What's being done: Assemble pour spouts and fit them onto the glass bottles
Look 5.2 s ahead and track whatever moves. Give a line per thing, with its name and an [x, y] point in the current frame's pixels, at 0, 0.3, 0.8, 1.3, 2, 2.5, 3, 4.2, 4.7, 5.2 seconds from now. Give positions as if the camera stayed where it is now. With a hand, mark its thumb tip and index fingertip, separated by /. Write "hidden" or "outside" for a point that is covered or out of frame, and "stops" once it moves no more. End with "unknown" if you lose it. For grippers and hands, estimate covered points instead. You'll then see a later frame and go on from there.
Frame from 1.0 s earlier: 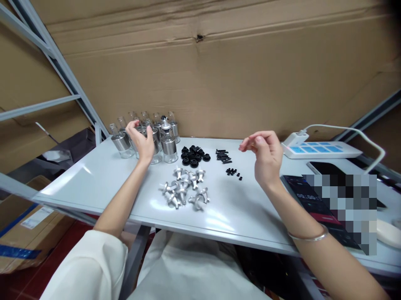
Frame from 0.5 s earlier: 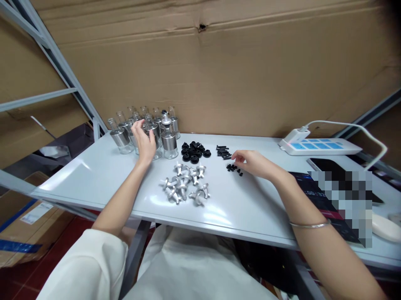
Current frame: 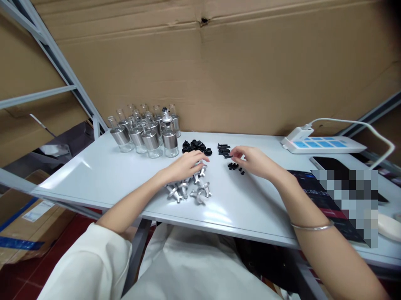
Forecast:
silver pour spout: [202, 171] [202, 171] [203, 171] [205, 167] [218, 154] [211, 154] [214, 161] [216, 168] [215, 164] [227, 155]
small black plug: hidden hidden hidden hidden hidden [233, 142] [223, 154] [226, 160] hidden hidden
left hand: [202, 164]/[208, 163] [201, 165]/[205, 166] [203, 164]/[206, 166] [208, 167]/[207, 167] [220, 158]/[213, 155] [219, 159]/[216, 160] [222, 166]/[216, 167] [225, 173]/[213, 172] [224, 172]/[215, 171] [194, 154]/[200, 150]
right hand: [234, 158]/[231, 159] [227, 162]/[223, 163] [207, 177]/[213, 179] [207, 172]/[213, 179] [226, 148]/[234, 163] [232, 145]/[231, 146] [226, 156]/[220, 153] [226, 161]/[222, 159] [218, 160]/[220, 163] [231, 152]/[238, 155]

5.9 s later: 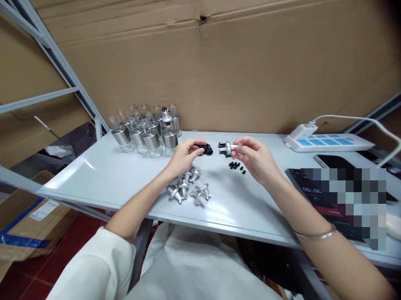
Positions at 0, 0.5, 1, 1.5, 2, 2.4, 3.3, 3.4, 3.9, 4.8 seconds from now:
silver pour spout: [228, 149] [223, 151] [220, 152] [221, 155] [220, 158] [219, 159] hidden hidden hidden hidden
black rubber stopper: [206, 149] [212, 153] [213, 151] [214, 155] [214, 157] [213, 158] [218, 160] [218, 160] [214, 159] [214, 160]
left hand: [203, 150]/[206, 146] [210, 154]/[211, 149] [212, 158]/[210, 149] [214, 161]/[213, 152] [215, 164]/[214, 155] [215, 164]/[214, 157] [216, 165]/[216, 157] [217, 165]/[215, 158] [218, 164]/[207, 158] [218, 165]/[207, 159]
right hand: [232, 148]/[235, 146] [226, 151]/[230, 149] [223, 154]/[223, 151] [222, 157]/[225, 156] [221, 159]/[224, 158] [220, 159]/[223, 159] [222, 156]/[221, 156] [222, 157]/[221, 154] [218, 155]/[220, 153] [214, 164]/[214, 159]

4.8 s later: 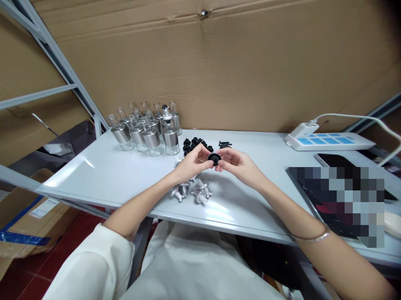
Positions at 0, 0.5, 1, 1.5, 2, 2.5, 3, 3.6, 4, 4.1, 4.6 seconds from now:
silver pour spout: hidden [214, 167] [215, 165] hidden hidden hidden hidden [215, 150] stops
left hand: [219, 164]/[207, 158] [215, 169]/[206, 160] [217, 166]/[206, 158] [220, 163]/[207, 157] [219, 164]/[207, 158] [218, 166]/[210, 158] [217, 162]/[216, 154] [214, 166]/[206, 146] [213, 165]/[213, 150] [215, 166]/[216, 151] [215, 165]/[219, 155]
right hand: [215, 163]/[215, 158] [215, 168]/[215, 161] [214, 165]/[213, 159] [213, 165]/[214, 157] [214, 166]/[216, 159] [216, 165]/[219, 159] [219, 162]/[222, 159] [219, 161]/[221, 155] [219, 159]/[222, 155] [219, 159]/[222, 156] [242, 147]/[236, 149]

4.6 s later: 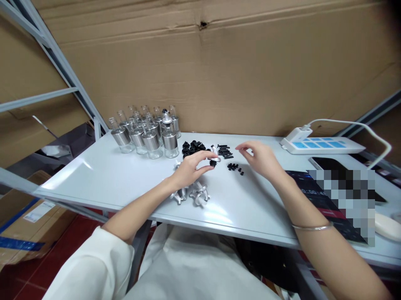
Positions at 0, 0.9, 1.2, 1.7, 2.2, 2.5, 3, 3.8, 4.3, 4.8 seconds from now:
silver pour spout: [214, 154] [215, 157] [216, 157] [218, 166] [218, 168] [218, 167] [219, 162] [217, 157] stops
black rubber stopper: [213, 163] [213, 165] [213, 166] [215, 173] [215, 176] [215, 175] [216, 170] [215, 166] stops
black flip cap: hidden [243, 163] [244, 158] [224, 155] [220, 157] [219, 157] [221, 149] [218, 147] [216, 147] [218, 150]
left hand: [213, 168]/[217, 158] [213, 170]/[218, 160] [212, 170]/[215, 145] [213, 178]/[218, 145] [214, 180]/[221, 152] [215, 179]/[223, 153] [216, 177]/[220, 148] [215, 172]/[215, 144] [215, 171]/[214, 143] [213, 169]/[217, 149]
right hand: [239, 150]/[234, 152] [248, 163]/[242, 164] [244, 155]/[243, 156] [226, 152]/[226, 152] [220, 159]/[223, 158] [220, 159]/[223, 157] [226, 154]/[222, 147] [226, 154]/[219, 150] [220, 166]/[217, 148] [221, 162]/[220, 155]

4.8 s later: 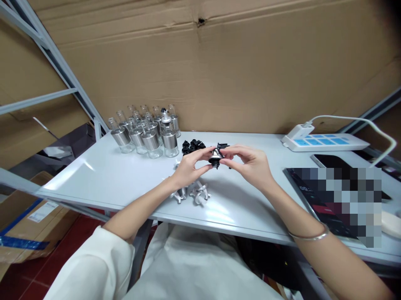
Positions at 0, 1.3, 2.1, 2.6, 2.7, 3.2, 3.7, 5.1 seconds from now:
silver pour spout: [216, 155] [216, 160] [214, 158] [213, 155] [216, 159] [221, 156] [228, 151] [249, 131]
black rubber stopper: [216, 163] [214, 166] [214, 167] [214, 165] [215, 168] [217, 160] [223, 153] [243, 137]
black flip cap: [217, 149] [219, 148] [213, 149] [209, 148] [218, 149] [226, 147] [235, 140] [262, 119]
glass bottle with steel sleeve: [151, 142] [151, 142] [151, 142] [151, 142] [151, 142] [151, 142] [151, 142] [219, 169]
left hand: [213, 168]/[217, 147] [216, 171]/[218, 145] [215, 169]/[213, 147] [215, 167]/[210, 144] [217, 170]/[210, 145] [196, 145]/[190, 131] [150, 129]/[141, 120] [234, 154]/[223, 140]
right hand: [221, 161]/[220, 154] [221, 157]/[220, 151] [219, 165]/[216, 156] [218, 163]/[215, 151] [218, 160]/[216, 158] [222, 152]/[221, 154] [230, 145]/[229, 149] [255, 121]/[244, 130]

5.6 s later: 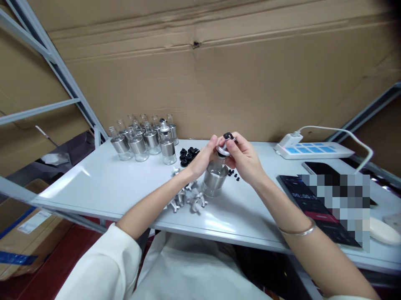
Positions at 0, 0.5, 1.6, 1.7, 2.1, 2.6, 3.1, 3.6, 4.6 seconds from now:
silver pour spout: [224, 148] [225, 151] [222, 153] [222, 154] [221, 153] [222, 155] [218, 143] [141, 125] hidden
black flip cap: [228, 136] [227, 139] [223, 142] [222, 143] [222, 143] [222, 144] [217, 132] [135, 117] hidden
glass bottle with steel sleeve: [215, 176] [216, 180] [215, 181] [215, 182] [215, 182] [215, 183] [215, 172] [150, 150] hidden
left hand: [217, 133]/[234, 147] [224, 141]/[233, 155] [218, 145]/[222, 151] [217, 145]/[223, 149] [217, 147]/[224, 148] [216, 147]/[222, 146] [211, 132]/[224, 139] [133, 116]/[142, 122] [178, 145]/[165, 123]
right hand: [228, 139]/[223, 146] [225, 142]/[219, 147] [228, 152]/[218, 151] [227, 152]/[218, 151] [224, 151]/[216, 153] [226, 152]/[219, 155] [241, 150]/[235, 144] [241, 147]/[234, 147] [214, 160]/[214, 162]

